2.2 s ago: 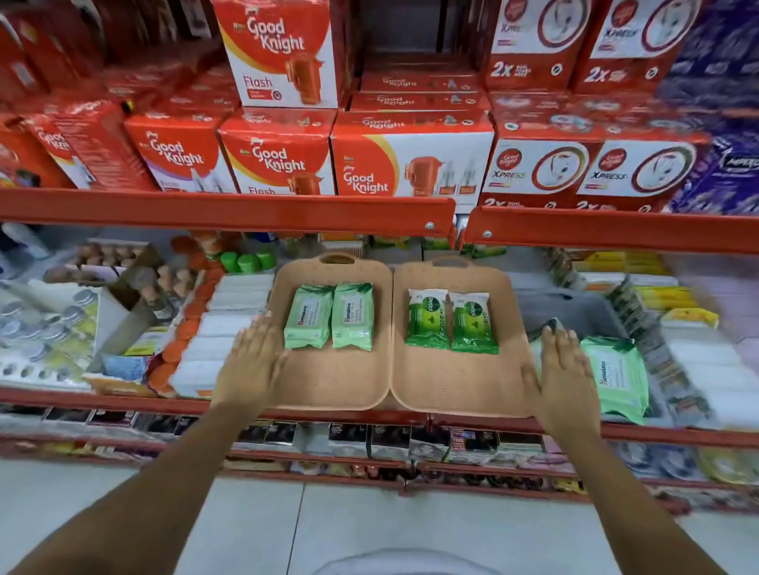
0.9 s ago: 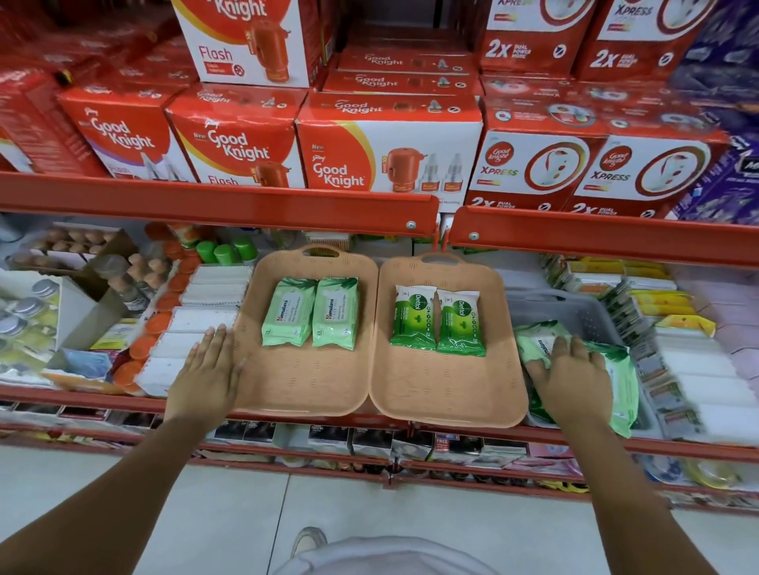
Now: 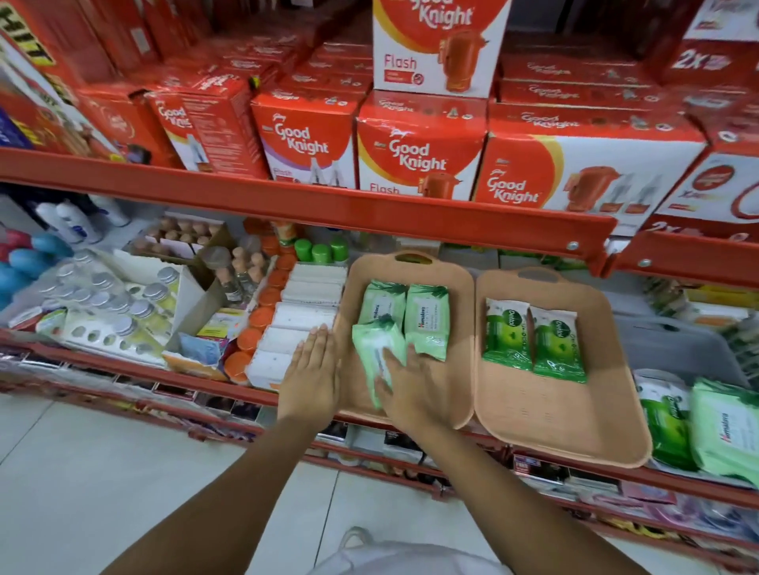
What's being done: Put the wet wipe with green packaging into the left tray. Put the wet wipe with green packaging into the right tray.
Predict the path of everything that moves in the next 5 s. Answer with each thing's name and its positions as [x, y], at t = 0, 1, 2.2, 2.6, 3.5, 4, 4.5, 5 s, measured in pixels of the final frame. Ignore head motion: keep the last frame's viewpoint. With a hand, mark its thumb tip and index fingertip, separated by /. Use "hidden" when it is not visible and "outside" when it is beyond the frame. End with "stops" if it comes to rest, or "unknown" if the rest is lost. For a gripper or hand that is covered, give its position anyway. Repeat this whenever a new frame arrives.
light green Himalaya wipes pack: [728, 432] [724, 420] [424, 365] stops
green and white Dettol wipes pack: hidden hidden [719, 431] [719, 431] [685, 407] [515, 371] [511, 390] [511, 390]
green and white Dettol wipes pack: [664, 418] [664, 418] [664, 418] [664, 418] [664, 418] [664, 418] [661, 416] [684, 372]
right hand: [378, 374]/[384, 343] [697, 425]/[747, 409] [441, 362]/[450, 327] [650, 399]/[676, 397] [672, 406]/[695, 391] [511, 376]/[526, 355] [665, 397]/[681, 384] [666, 388]/[703, 363]

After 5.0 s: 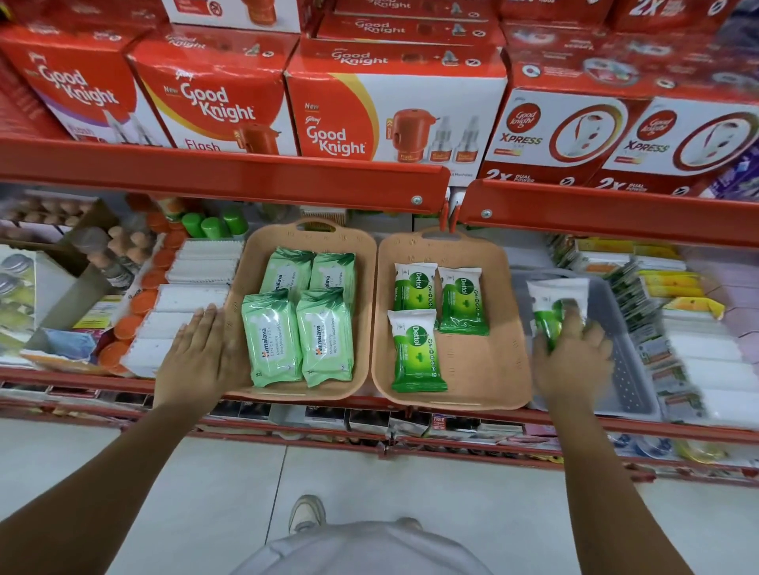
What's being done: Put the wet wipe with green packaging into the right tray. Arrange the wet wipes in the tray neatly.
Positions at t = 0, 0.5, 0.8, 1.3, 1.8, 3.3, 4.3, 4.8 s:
light green Himalaya wipes pack: [270, 339] [270, 339] [271, 336] [267, 338] [267, 338] [267, 354] [270, 345] [266, 347]
light green Himalaya wipes pack: [325, 338] [325, 338] [322, 339] [335, 345] [328, 343] stops
green and white Dettol wipes pack: [557, 318] [460, 347] [455, 349] [455, 349] [464, 355] [458, 356] [458, 356] [463, 350]
left hand: [230, 341]/[214, 314] [263, 343]/[240, 303] [295, 327]/[278, 287] [338, 320]/[338, 282] [406, 377]/[429, 336] [287, 346]/[285, 312] [290, 336]/[276, 309] [423, 372]/[428, 334]
right hand: [544, 335]/[576, 308] [417, 323]/[427, 300] [304, 325]/[298, 289] [395, 318]/[398, 291] [448, 362]/[441, 333] [300, 352]/[318, 320] [309, 336]/[327, 309] [442, 351]/[451, 329]

